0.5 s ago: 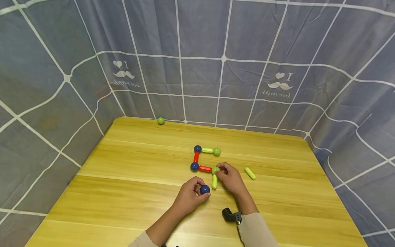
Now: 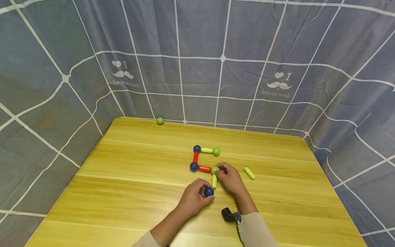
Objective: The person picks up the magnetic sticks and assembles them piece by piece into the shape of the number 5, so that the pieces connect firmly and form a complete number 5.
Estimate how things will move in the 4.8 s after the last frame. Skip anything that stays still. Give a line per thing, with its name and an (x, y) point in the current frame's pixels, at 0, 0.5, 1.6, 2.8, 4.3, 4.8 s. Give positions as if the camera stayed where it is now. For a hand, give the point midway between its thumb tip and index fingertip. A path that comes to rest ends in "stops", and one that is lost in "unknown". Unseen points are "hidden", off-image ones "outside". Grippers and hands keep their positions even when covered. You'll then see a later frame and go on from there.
left hand: (211, 195) (213, 194) (193, 168) stops
right hand: (213, 169) (213, 169) (212, 170) (213, 169) (249, 174) (246, 171)

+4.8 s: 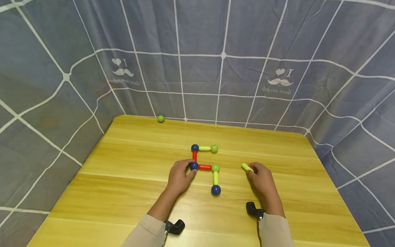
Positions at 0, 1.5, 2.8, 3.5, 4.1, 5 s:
lime green magnetic stick: (248, 168) (211, 179) (204, 185) stops
right hand: (247, 169) (210, 181) (203, 187) (211, 185) (212, 190) (213, 190)

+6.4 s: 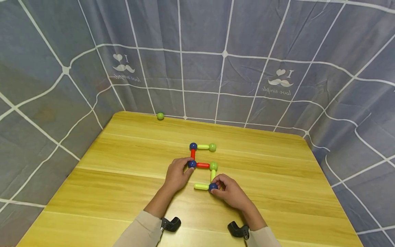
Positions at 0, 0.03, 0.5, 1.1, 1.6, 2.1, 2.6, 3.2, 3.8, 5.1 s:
green magnetic ball: (160, 116) (160, 116) (160, 116) (160, 116) (160, 116) (160, 116) (161, 116) (159, 118) (156, 125) (166, 151)
left hand: (191, 164) (191, 164) (191, 164) (182, 156) (160, 133) (157, 122) (158, 117) (156, 119) (155, 125) (166, 152)

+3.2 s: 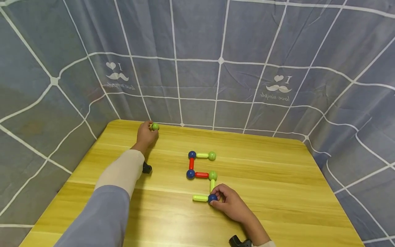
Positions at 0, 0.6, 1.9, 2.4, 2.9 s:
green magnetic ball: (155, 126) (152, 133) (162, 162) (175, 182) (185, 198)
left hand: (152, 126) (151, 132) (163, 161) (174, 181) (184, 197)

